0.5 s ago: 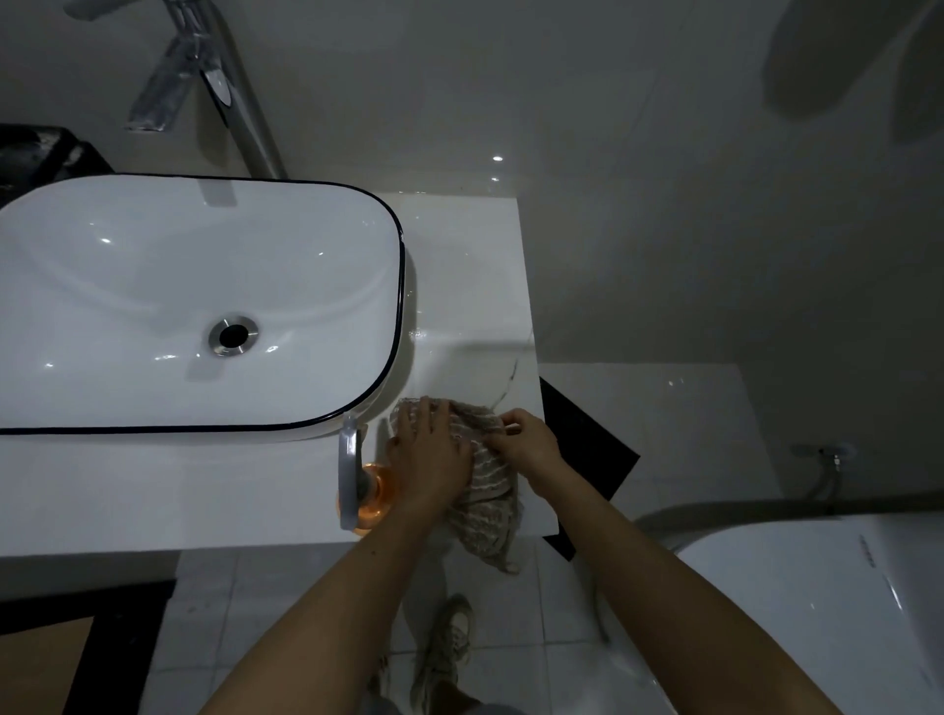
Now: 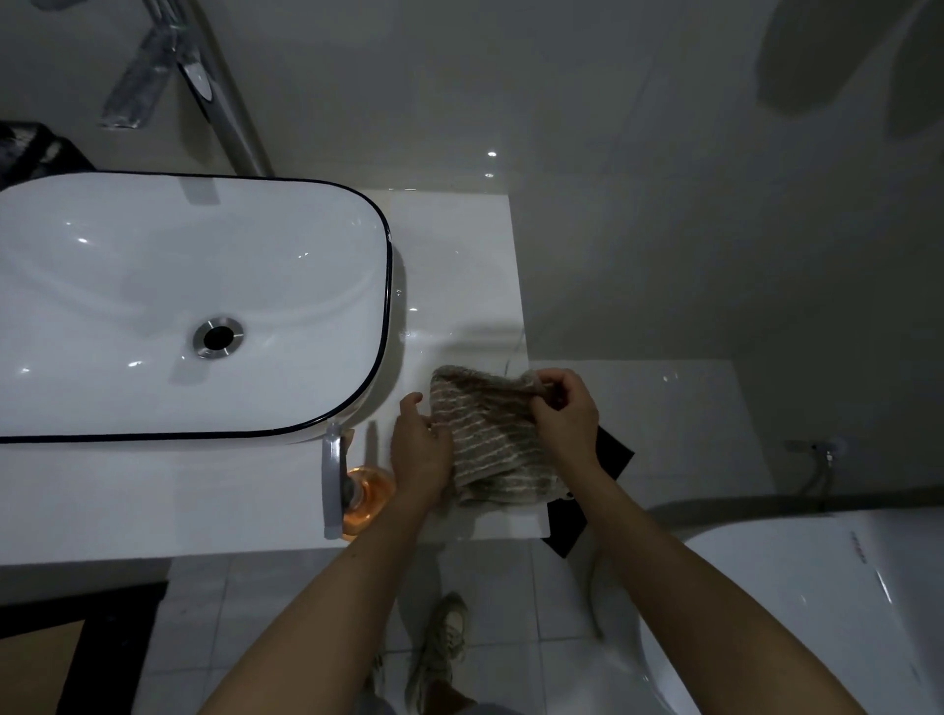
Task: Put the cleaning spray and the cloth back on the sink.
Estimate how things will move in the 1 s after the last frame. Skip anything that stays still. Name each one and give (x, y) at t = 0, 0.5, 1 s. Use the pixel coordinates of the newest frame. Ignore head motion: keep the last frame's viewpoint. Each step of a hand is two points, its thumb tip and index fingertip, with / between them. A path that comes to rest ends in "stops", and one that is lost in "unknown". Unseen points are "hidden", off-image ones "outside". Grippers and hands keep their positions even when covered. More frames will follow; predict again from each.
brown striped cloth: (494, 436) (478, 421) (483, 433)
left hand: (446, 417)/(421, 391) (487, 482)/(474, 438) (426, 568)/(455, 500)
right hand: (535, 399)/(532, 382) (511, 440)/(525, 407) (535, 471)/(543, 483)

